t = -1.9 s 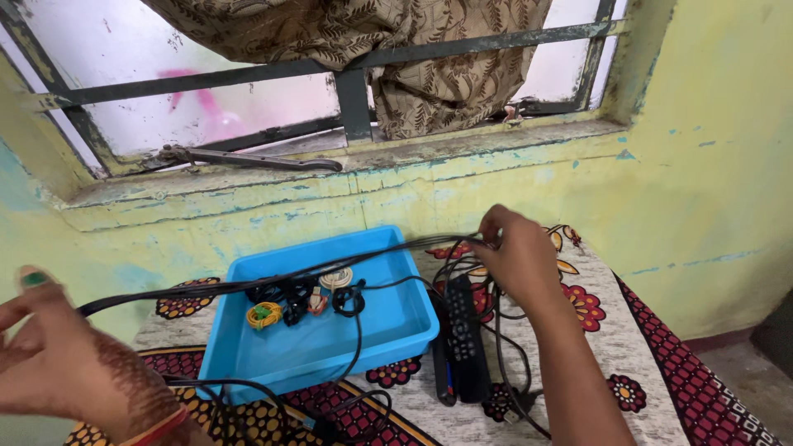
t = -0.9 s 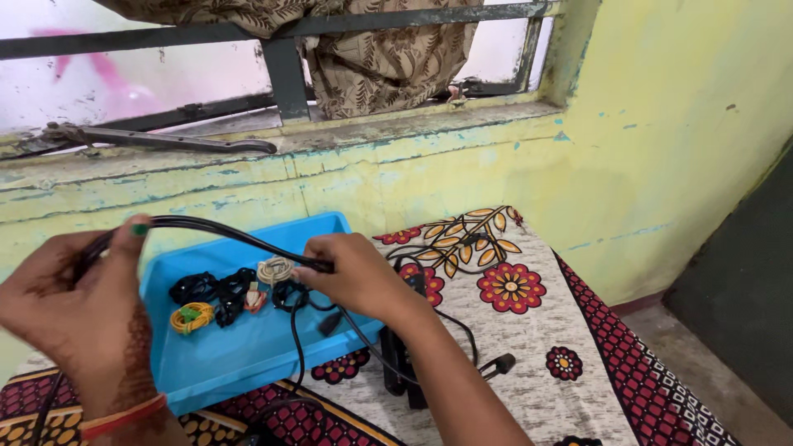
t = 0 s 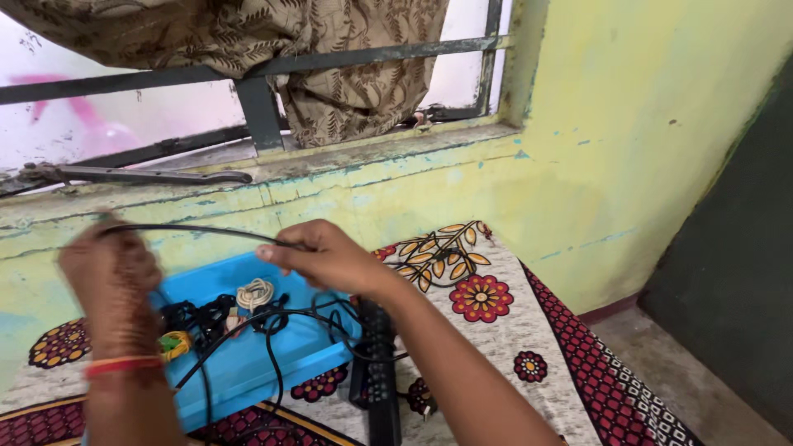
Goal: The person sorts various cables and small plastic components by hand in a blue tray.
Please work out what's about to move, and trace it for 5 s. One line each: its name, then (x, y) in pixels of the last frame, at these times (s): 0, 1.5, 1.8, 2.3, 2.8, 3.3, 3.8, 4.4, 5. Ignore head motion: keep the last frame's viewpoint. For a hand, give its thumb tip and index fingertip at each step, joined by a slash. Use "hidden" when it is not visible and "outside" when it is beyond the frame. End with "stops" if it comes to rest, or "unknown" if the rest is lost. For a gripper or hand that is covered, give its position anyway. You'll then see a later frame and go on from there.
long black USB extension cable: (198, 229) (257, 355) (264, 297) (27, 194) (119, 235) (53, 325) outside (285, 345) (245, 371)
thin black tangled cable: (415, 260) (415, 260) (415, 260) (415, 260) (415, 260) (415, 260) (307, 302) (391, 283) (403, 283)
left hand: (119, 221)/(131, 233) (193, 306)/(207, 314) (239, 321)/(243, 328) outside (164, 331)/(53, 273) (95, 292)/(141, 314) outside (296, 333)/(293, 356) (272, 348)/(287, 373)
right hand: (268, 255)/(287, 277) (306, 357)/(302, 320) (294, 301)/(299, 290) (330, 182)/(325, 182) (177, 176)/(173, 243) (166, 293)/(164, 267) (314, 276)/(303, 271) (341, 347)/(320, 301) (359, 332)/(366, 319)

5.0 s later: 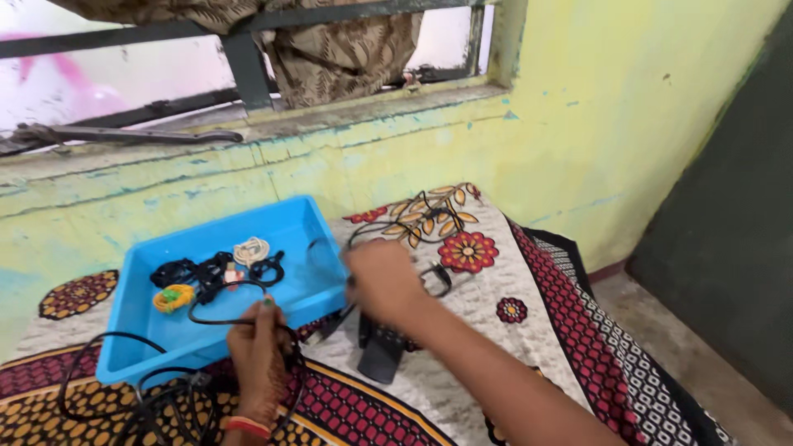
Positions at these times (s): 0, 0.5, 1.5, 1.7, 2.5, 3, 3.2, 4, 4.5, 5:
long black USB extension cable: (242, 322) (270, 320) (155, 264) (164, 187) (180, 224) (256, 248) (257, 241) (195, 264) (192, 255) (249, 228)
left hand: (266, 301)/(282, 324) (278, 294)/(280, 298) (61, 213)/(101, 177) (56, 182)/(136, 213) (125, 203)/(147, 241) (252, 277)/(260, 310) (262, 288)/(269, 313) (133, 227)/(158, 263) (142, 228)/(168, 264) (254, 245)/(257, 276)
right hand: (350, 285)/(356, 273) (380, 249)/(382, 217) (191, 303)/(189, 291) (232, 234)/(243, 264) (174, 236)/(162, 257) (255, 207)/(230, 217) (256, 206)/(243, 217) (205, 244)/(182, 294) (195, 257)/(169, 270) (250, 209)/(232, 206)

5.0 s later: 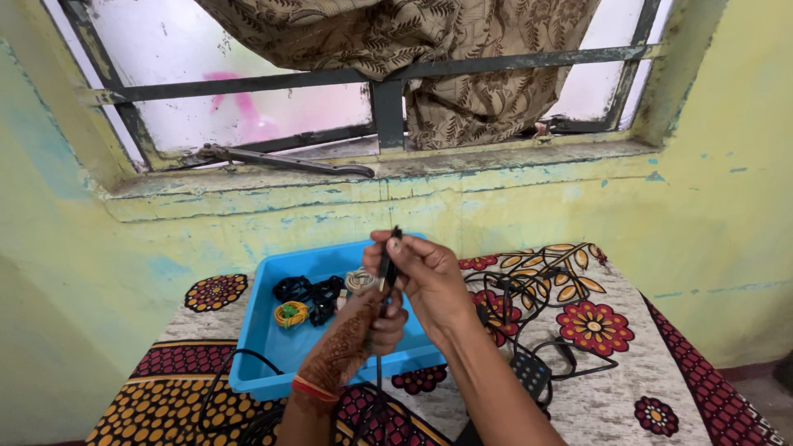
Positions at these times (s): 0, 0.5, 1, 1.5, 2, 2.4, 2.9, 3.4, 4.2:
long black USB extension cable: (389, 263) (394, 260) (367, 293) (398, 247) (381, 263) (377, 284) (432, 234) (387, 292) (374, 214)
left hand: (388, 279)/(386, 309) (357, 319)/(361, 331) (322, 252)/(323, 283) (387, 280)/(389, 307) (349, 276)/(343, 304) (335, 257)/(325, 272) (403, 286)/(401, 311) (345, 252)/(347, 282) (358, 258)/(360, 288)
right hand: (396, 246)/(378, 240) (383, 275)/(385, 265) (369, 267)/(347, 307) (401, 238)/(383, 223) (376, 278)/(381, 281) (381, 261)/(358, 294) (438, 222)/(424, 211) (382, 267)/(367, 299) (393, 191)/(368, 188)

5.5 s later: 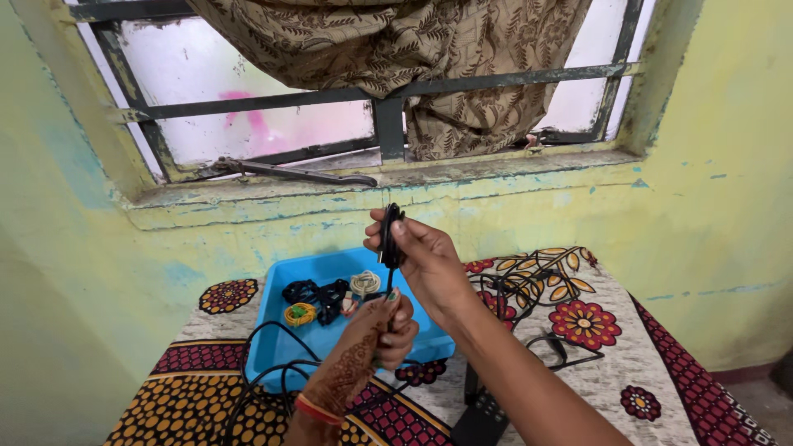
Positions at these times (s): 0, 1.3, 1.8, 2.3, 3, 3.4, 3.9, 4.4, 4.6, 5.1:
long black USB extension cable: (390, 237) (414, 214) (391, 320) (401, 247) (392, 289) (468, 302) (446, 240) (393, 271) (379, 280) (392, 288)
left hand: (392, 292)/(393, 325) (390, 358)/(393, 368) (327, 286)/(328, 282) (389, 323)/(381, 336) (337, 311)/(329, 345) (51, 332)/(104, 358) (208, 338)/(191, 347) (321, 307)/(305, 273) (343, 262)/(353, 240) (352, 262)/(348, 222)
right hand: (398, 225)/(377, 218) (406, 212)/(393, 204) (397, 297)/(375, 326) (425, 218)/(384, 221) (392, 300)/(412, 307) (462, 274)/(457, 306) (467, 209)/(434, 220) (388, 237)/(367, 261) (376, 250)/(356, 272) (393, 262)/(368, 282)

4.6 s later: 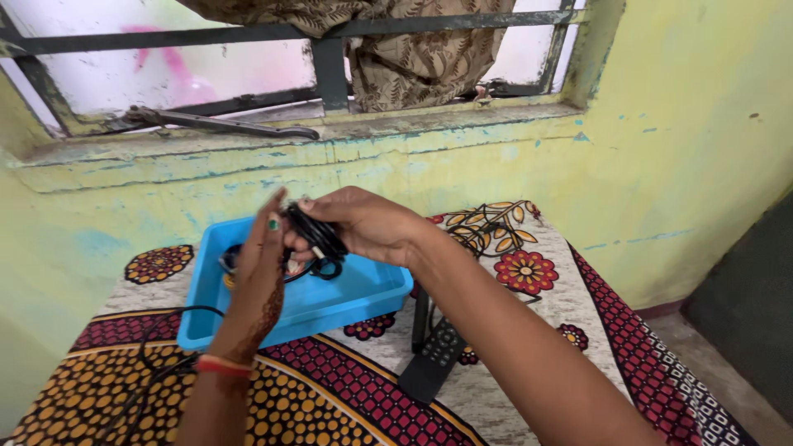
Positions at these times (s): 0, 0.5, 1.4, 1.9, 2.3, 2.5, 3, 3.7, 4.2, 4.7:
long black USB extension cable: (315, 234) (329, 242) (318, 222) (302, 254) (324, 237) (332, 223) (365, 195) (324, 249) (358, 206) (346, 208)
left hand: (274, 217)/(286, 193) (282, 215)/(276, 171) (264, 196)/(276, 206) (218, 198)/(234, 206) (288, 217)/(308, 227) (295, 219)/(315, 228) (358, 261)/(360, 278) (279, 222)/(284, 230) (338, 237)/(341, 258) (304, 258)/(310, 275)
right hand: (309, 200)/(289, 226) (327, 213)/(302, 237) (319, 237)/(303, 238) (310, 231)/(277, 252) (332, 210)/(300, 223) (348, 189)/(309, 202) (380, 171)/(347, 172) (323, 225)/(302, 257) (365, 187)/(341, 183) (331, 221)/(347, 224)

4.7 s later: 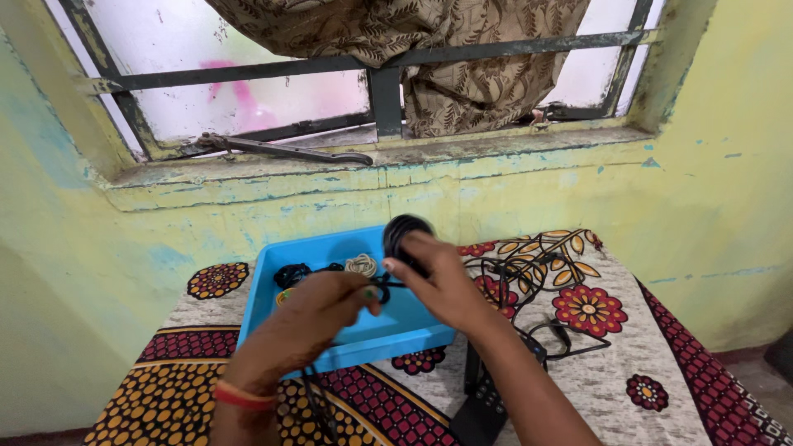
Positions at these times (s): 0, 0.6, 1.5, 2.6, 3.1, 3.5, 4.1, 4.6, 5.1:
long black USB extension cable: (406, 244) (401, 250) (374, 293) (430, 226) (458, 217) (419, 235) (389, 296) (390, 303) (422, 259)
left hand: (365, 295)/(368, 312) (361, 258)/(365, 290) (327, 257)/(330, 276) (386, 254)/(400, 299) (411, 300)/(427, 308) (375, 285)/(368, 289) (368, 284)/(351, 265) (375, 264)/(368, 299) (310, 257)/(281, 303)
right hand: (391, 257)/(405, 259) (425, 224)/(374, 232) (373, 271)/(359, 301) (469, 199)/(421, 193) (476, 203)/(451, 189) (400, 251)/(418, 261) (398, 241)/(366, 301) (405, 244)/(376, 300) (437, 218)/(403, 242)

